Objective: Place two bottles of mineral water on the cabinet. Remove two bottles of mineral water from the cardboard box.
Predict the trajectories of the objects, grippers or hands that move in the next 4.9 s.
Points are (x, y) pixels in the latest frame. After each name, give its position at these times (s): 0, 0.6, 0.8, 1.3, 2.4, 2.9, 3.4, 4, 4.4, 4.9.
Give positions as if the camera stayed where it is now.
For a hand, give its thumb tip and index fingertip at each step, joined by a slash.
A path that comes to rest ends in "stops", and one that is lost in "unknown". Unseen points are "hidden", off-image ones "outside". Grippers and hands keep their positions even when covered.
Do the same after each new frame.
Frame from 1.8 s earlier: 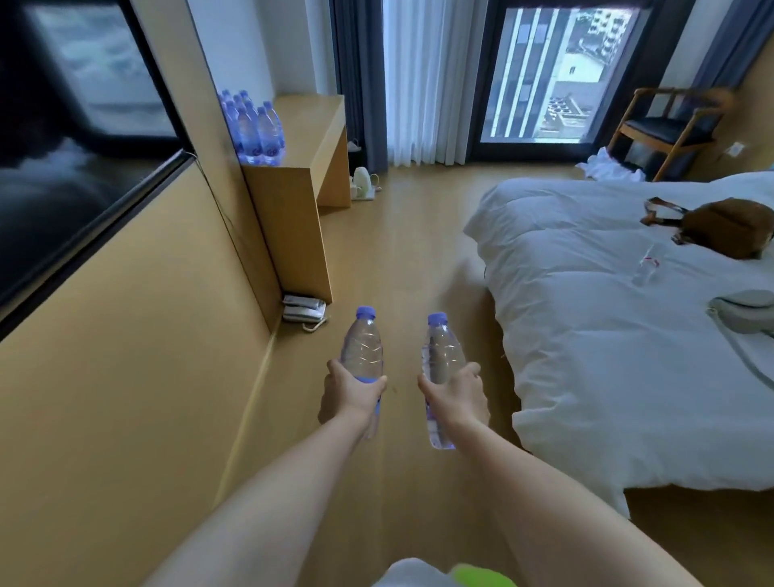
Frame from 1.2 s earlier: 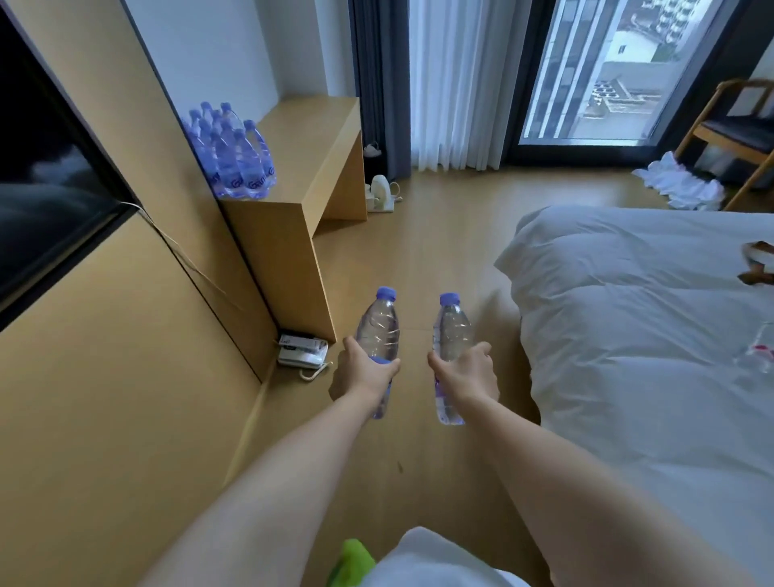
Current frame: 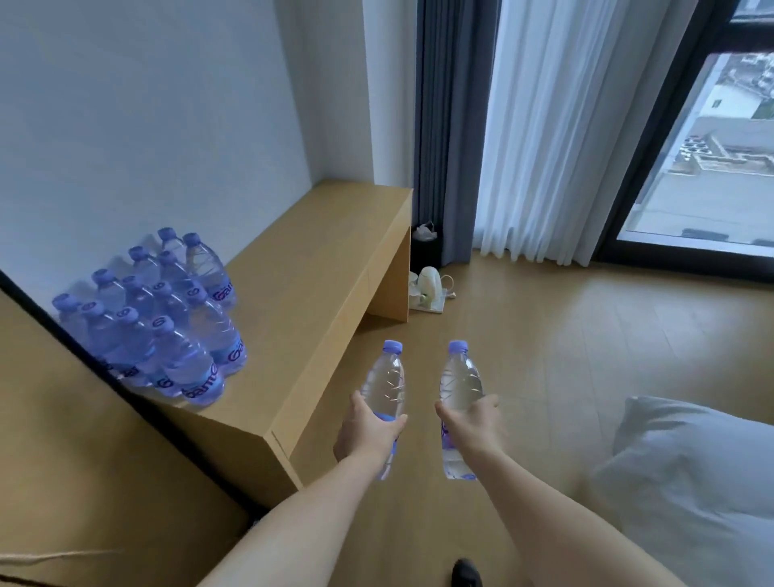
clear water bottle with blue cap: (385, 405) (327, 298) (301, 289) (261, 291) (226, 294) (209, 302) (212, 295) (215, 295) (215, 295) hidden
clear water bottle with blue cap: (461, 408) (365, 283) (335, 275) (284, 271) (246, 273) (234, 276) (233, 277) (237, 277) (237, 277) hidden
left hand: (404, 413)/(368, 401) (338, 285)/(318, 306) (303, 273)/(292, 295) (274, 286)/(249, 292) (240, 295)/(227, 306) (226, 305)/(225, 322) (233, 302)/(228, 312) (285, 355)/(296, 351) (321, 464)/(325, 470) outside
right hand: (439, 400)/(474, 409) (348, 285)/(369, 279) (316, 266)/(333, 273) (276, 276)/(278, 274) (254, 280)/(247, 277) (241, 285)/(236, 278) (243, 286)/(242, 280) (285, 317)/(287, 325) (303, 405)/(297, 415) outside

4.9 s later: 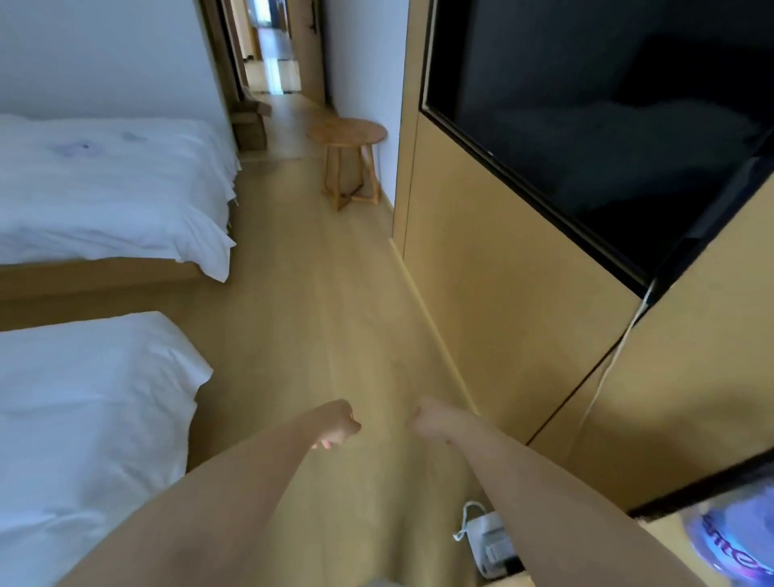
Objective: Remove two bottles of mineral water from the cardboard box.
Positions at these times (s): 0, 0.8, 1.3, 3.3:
left hand: (352, 424)/(345, 431) (325, 266)/(319, 266) (310, 228)/(306, 233) (265, 108)/(264, 111)
right hand: (411, 424)/(417, 435) (356, 261)/(363, 267) (348, 218)/(357, 226) (281, 103)/(287, 109)

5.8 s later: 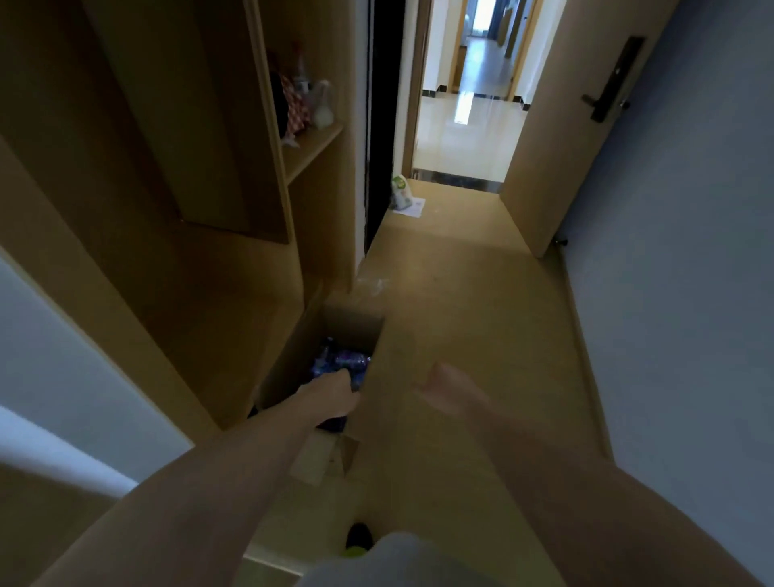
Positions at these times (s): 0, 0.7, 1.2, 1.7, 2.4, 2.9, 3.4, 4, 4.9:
clear water bottle with blue cap: hidden hidden hidden (347, 358) (347, 358) (346, 363) (338, 375) (328, 379) (330, 393)
left hand: (358, 394)/(347, 397) (313, 311)/(300, 317) (332, 325)/(326, 336) (344, 362)/(339, 368) (337, 386)/(341, 392) (344, 389)/(348, 393) (318, 385)/(328, 391) (334, 370)/(329, 384) (336, 383)/(328, 389)
right hand: (410, 385)/(417, 389) (355, 282)/(366, 288) (353, 290)/(363, 280) (357, 327)/(365, 324) (347, 360)/(344, 357) (347, 370)/(349, 361) (350, 373)/(331, 369) (316, 368)/(320, 374) (311, 363)/(319, 372)

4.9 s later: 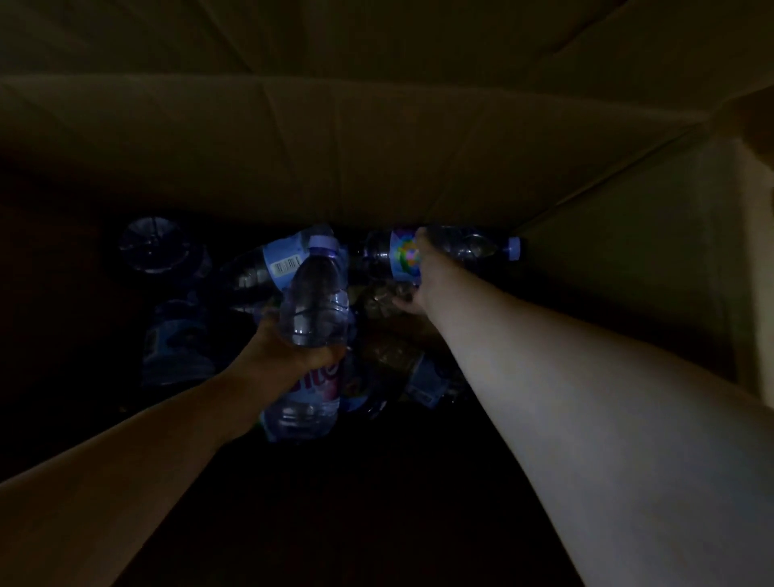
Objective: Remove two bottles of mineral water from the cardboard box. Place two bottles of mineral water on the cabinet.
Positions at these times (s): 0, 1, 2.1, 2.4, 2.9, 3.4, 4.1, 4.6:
clear water bottle with blue cap: (440, 252) (424, 313) hidden hidden hidden hidden hidden hidden
left hand: (345, 351)/(331, 324) (333, 353)/(308, 322) unknown
right hand: (412, 226)/(405, 259) (417, 274)/(429, 316) unknown

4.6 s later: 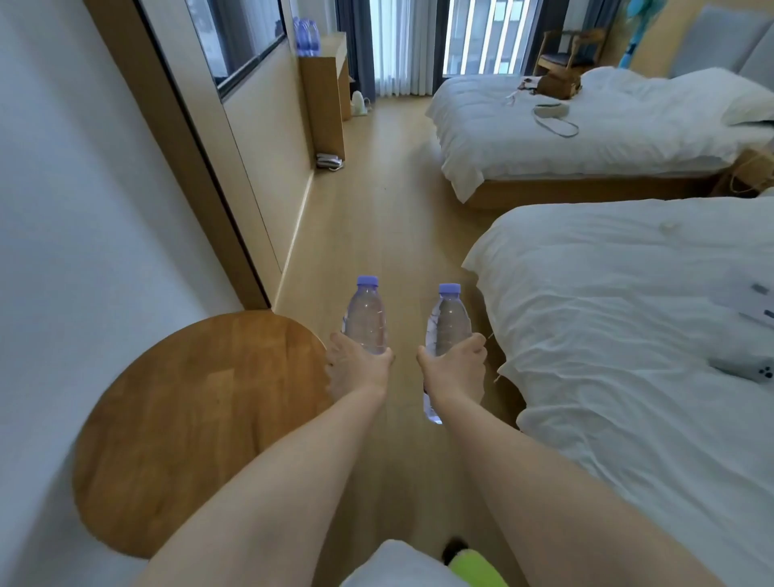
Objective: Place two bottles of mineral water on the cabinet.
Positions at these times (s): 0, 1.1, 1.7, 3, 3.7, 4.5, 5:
clear water bottle with blue cap: (364, 339) (378, 169) (374, 117) (378, 61) (367, 46) (347, 36) (337, 31)
clear water bottle with blue cap: (445, 350) (419, 167) (405, 120) (399, 62) (384, 45) (361, 33) (346, 28)
left hand: (390, 346)/(343, 339) (390, 172)/(368, 172) (383, 121)/(365, 119) (384, 62)/(373, 62) (373, 46)/(363, 46) (351, 34)/(341, 36) (337, 24)/(333, 34)
right hand: (419, 345)/(468, 335) (408, 166)/(433, 160) (397, 118)/(415, 117) (392, 61)/(406, 60) (379, 43)/(388, 43) (356, 31)/(364, 31) (341, 24)/(346, 28)

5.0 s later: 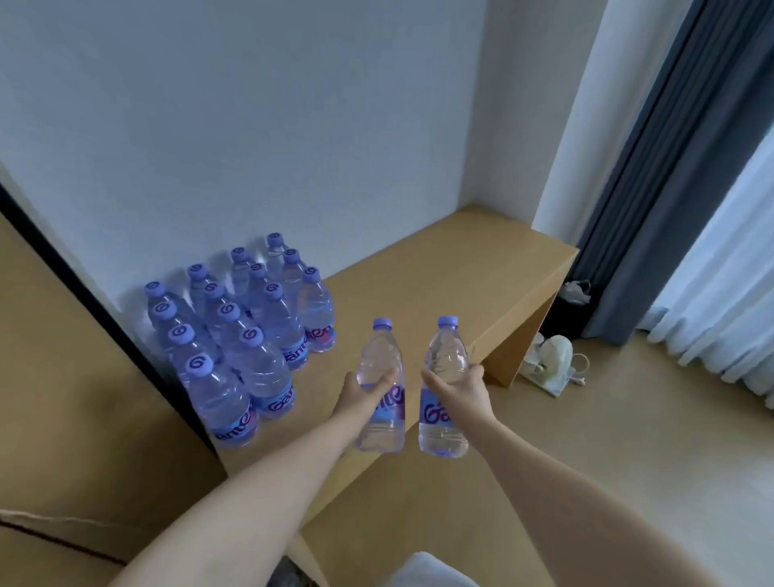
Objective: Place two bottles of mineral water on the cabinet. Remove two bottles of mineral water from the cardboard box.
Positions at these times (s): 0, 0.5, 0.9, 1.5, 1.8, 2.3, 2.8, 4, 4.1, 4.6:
clear water bottle with blue cap: (381, 387) (349, 356) (334, 355) (325, 350) (323, 348) (306, 346) (306, 346) (308, 347) (308, 347) hidden
clear water bottle with blue cap: (444, 387) (393, 347) (366, 333) (359, 329) (359, 324) (342, 326) (339, 324) (344, 327) (344, 327) hidden
left hand: (395, 365)/(372, 379) (361, 347)/(337, 347) (349, 360)/(327, 347) (337, 359)/(312, 351) (331, 361)/(328, 370) (314, 360)/(321, 373) (313, 358)/(316, 377) (270, 581)/(277, 586) outside outside
right hand: (422, 369)/(454, 373) (377, 344)/(389, 334) (358, 340)/(359, 319) (353, 346)/(350, 314) (349, 340)/(348, 312) (335, 341)/(341, 323) (334, 340)/(334, 319) (297, 455)/(295, 451) (275, 501)/(279, 500) outside

